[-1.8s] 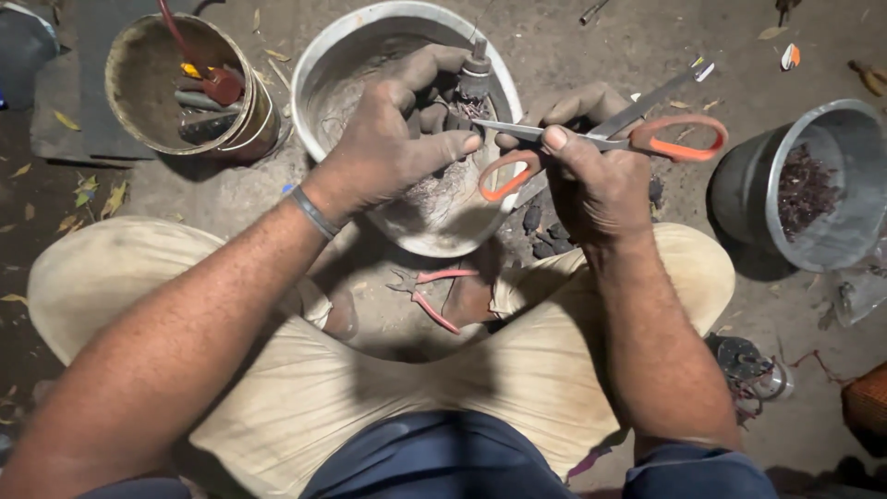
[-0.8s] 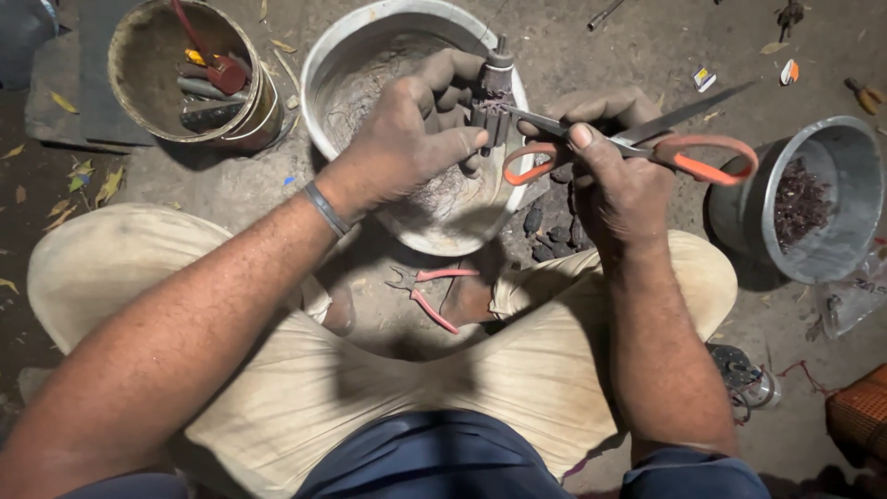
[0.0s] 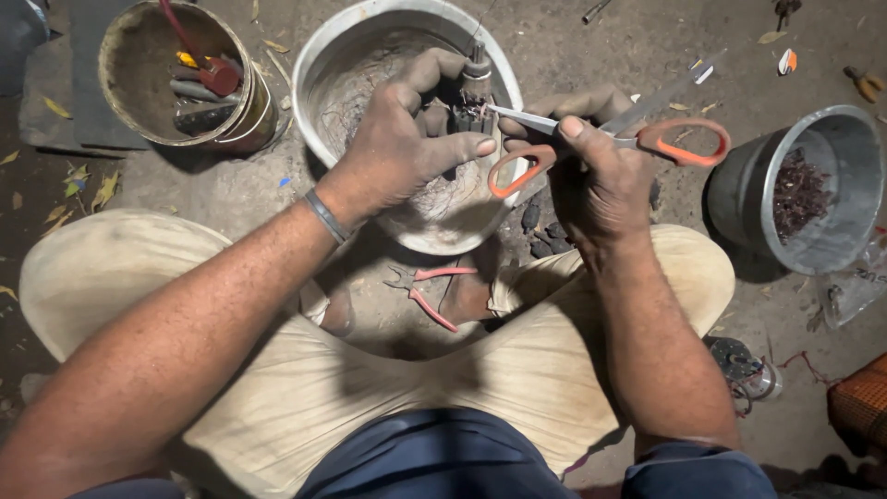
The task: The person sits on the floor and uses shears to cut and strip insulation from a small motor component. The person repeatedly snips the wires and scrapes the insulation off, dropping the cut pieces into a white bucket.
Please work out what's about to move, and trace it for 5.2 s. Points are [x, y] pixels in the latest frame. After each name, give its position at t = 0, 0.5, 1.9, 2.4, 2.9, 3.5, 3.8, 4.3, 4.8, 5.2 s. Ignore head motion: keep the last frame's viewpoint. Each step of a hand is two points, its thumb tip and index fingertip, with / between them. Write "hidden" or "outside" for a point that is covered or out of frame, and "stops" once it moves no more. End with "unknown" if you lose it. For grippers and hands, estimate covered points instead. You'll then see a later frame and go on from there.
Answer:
orange-handled scissors: [599, 136] [595, 136] [619, 130] [576, 157] [482, 179] [629, 119] [619, 127] [613, 121] [565, 105] [565, 113]
small motor armature: [473, 97] [469, 101] [473, 98] [461, 84] [457, 80] [460, 113] [461, 147] [453, 109] [467, 116] [473, 115]
left hand: [487, 146]/[477, 85] [487, 148]/[473, 80] [482, 141]/[482, 79] [468, 111]/[462, 80] [454, 93]/[466, 76] [473, 129]/[487, 104] [482, 190]/[476, 131] [474, 125]/[464, 83] [463, 140]/[482, 108] [463, 144]/[487, 99]
right hand: [573, 124]/[571, 107] [569, 124]/[565, 107] [587, 125]/[575, 112] [506, 171]/[498, 142] [446, 176]/[464, 138] [577, 90]/[579, 86] [572, 103]/[576, 103] [589, 93]/[586, 65] [512, 113]/[524, 102] [516, 110]/[513, 106]

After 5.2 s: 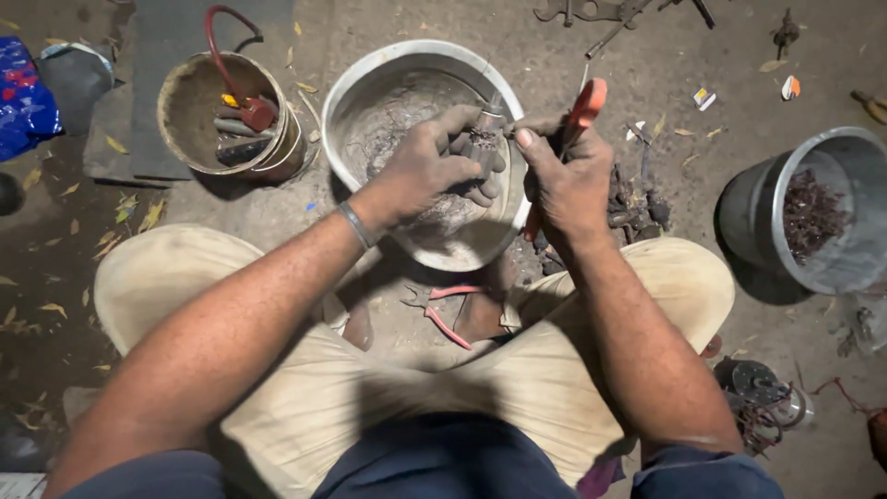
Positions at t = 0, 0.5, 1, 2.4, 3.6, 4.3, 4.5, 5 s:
orange-handled scissors: [568, 139] [567, 149] [619, 125] [605, 142] [580, 142] [555, 144] [567, 143] [566, 142]
small motor armature: [484, 141] [482, 149] [435, 84] [472, 120] [448, 104] [469, 134] [475, 146] [471, 134]
left hand: [475, 167]/[496, 127] [491, 185]/[483, 131] [442, 102]/[446, 62] [489, 149]/[464, 104] [444, 102]/[460, 83] [469, 144]/[485, 113] [491, 172]/[478, 128] [484, 156]/[474, 111]
right hand: [523, 136]/[520, 133] [521, 142]/[519, 135] [585, 108]/[586, 110] [571, 124]/[569, 126] [546, 127]/[541, 130] [511, 136]/[511, 130] [525, 129]/[524, 125] [527, 126]/[510, 131]

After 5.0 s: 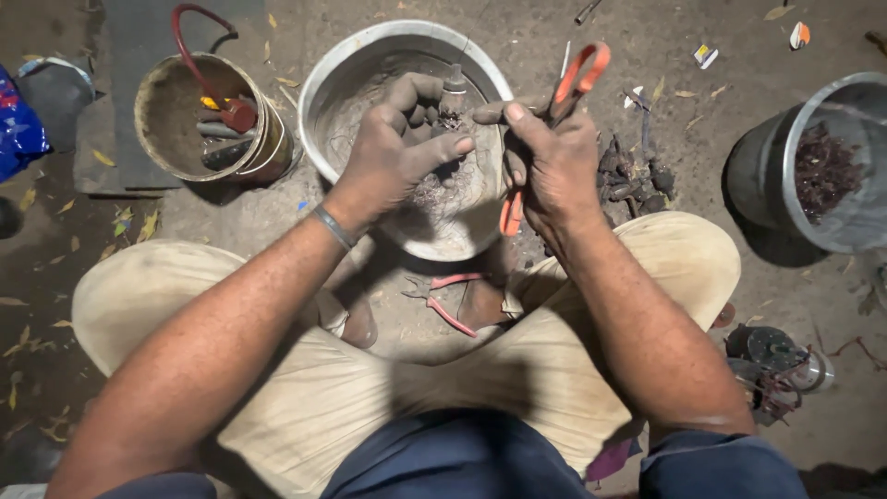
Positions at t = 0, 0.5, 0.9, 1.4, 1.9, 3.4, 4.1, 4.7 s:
orange-handled scissors: [552, 119] [568, 122] [565, 122] [559, 128] [519, 138] [596, 110] [536, 135] [549, 132]
small motor armature: [452, 119] [455, 111] [414, 61] [378, 47] [411, 94] [430, 96] [399, 72] [431, 102]
left hand: [467, 142]/[453, 95] [454, 127]/[451, 92] [388, 68]/[399, 45] [364, 47]/[373, 35] [422, 94]/[420, 68] [467, 119]/[435, 82] [408, 76]/[411, 50] [428, 117]/[441, 74]
right hand: [509, 106]/[493, 113] [531, 103]/[519, 108] [526, 111]/[514, 121] [523, 120]/[521, 125] [462, 145]/[472, 109] [569, 84]/[565, 85] [499, 118]/[496, 90] [505, 109]/[505, 106]

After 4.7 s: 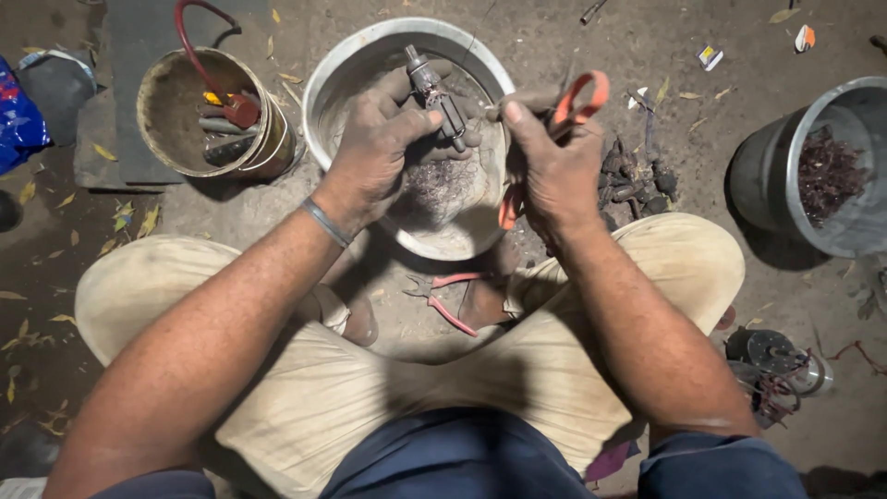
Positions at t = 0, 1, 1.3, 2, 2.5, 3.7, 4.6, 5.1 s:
orange-handled scissors: [554, 132] [477, 161] [483, 153] [516, 127] [723, 61] [641, 120] [547, 193] [588, 163]
small motor armature: [437, 100] [431, 129] [391, 74] outside outside [517, 130] [493, 88] [501, 137]
left hand: [433, 115]/[446, 72] [450, 147]/[445, 127] [423, 78]/[419, 75] outside outside [551, 156]/[544, 143] [535, 122]/[561, 87] [521, 184]/[554, 139]
right hand: [511, 108]/[510, 105] [453, 169]/[447, 157] [456, 156]/[457, 173] [522, 140]/[518, 127] [673, 52]/[680, 55] [619, 79]/[619, 68] [512, 168]/[516, 168] [549, 127]/[543, 130]

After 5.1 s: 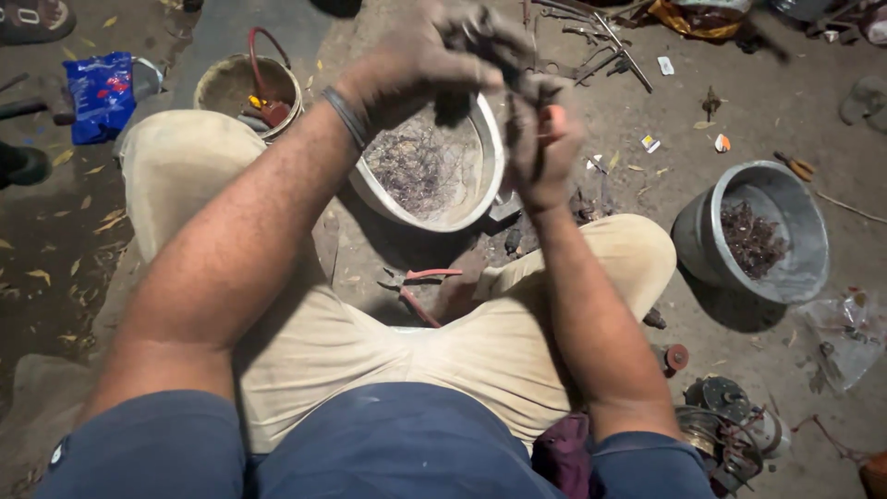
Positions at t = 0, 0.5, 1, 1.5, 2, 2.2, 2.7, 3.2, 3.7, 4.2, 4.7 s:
orange-handled scissors: [543, 132] [547, 123] [535, 116] [531, 129] [549, 104] [613, 67] [579, 106] [542, 130] [550, 113] [513, 146] [571, 125]
small motor armature: [474, 44] [465, 67] [456, 93] [481, 97] [432, 61] [436, 69] [446, 80] [447, 75] [431, 77] [436, 72] [446, 101]
left hand: [485, 84]/[511, 56] [474, 104]/[496, 84] [462, 127]/[485, 105] [491, 124]/[515, 94] [448, 81]/[456, 42] [438, 94]/[459, 47] [444, 107]/[468, 55] [455, 108]/[464, 45] [436, 97]/[450, 57] [440, 77]/[445, 59] [468, 118]/[462, 97]
right hand: [514, 97]/[511, 103] [521, 93]/[541, 96] [502, 105]/[511, 88] [512, 108]/[509, 99] [516, 79]/[530, 75] [580, 40]/[572, 41] [533, 90]/[527, 89] [484, 99]/[490, 84] [521, 89]/[509, 58] [481, 107]/[487, 96] [526, 94]/[526, 89]

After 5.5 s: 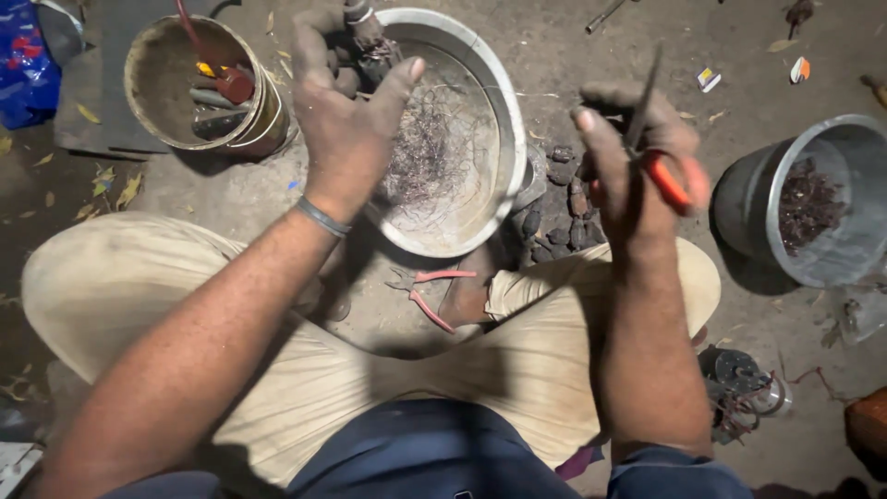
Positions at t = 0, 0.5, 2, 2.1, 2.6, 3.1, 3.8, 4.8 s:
orange-handled scissors: [646, 150] [505, 186] [571, 157] [571, 157] [544, 160] [558, 187] [555, 188] [531, 161]
small motor armature: [371, 50] [422, 90] [449, 112] [443, 115] [391, 84] [398, 80] [353, 51] [417, 62]
left hand: [415, 59]/[358, 32] [459, 117]/[410, 67] [438, 105]/[450, 95] [423, 99]/[451, 92] [363, 62]/[397, 55] [367, 48]/[398, 55] [309, 5]/[357, 41] [440, 80]/[418, 52]
right hand: [586, 129]/[592, 106] [456, 163]/[462, 117] [534, 117]/[528, 106] [535, 120]/[530, 110] [505, 133]/[502, 124] [510, 136]/[503, 126] [506, 143]/[504, 133] [486, 133]/[480, 120]

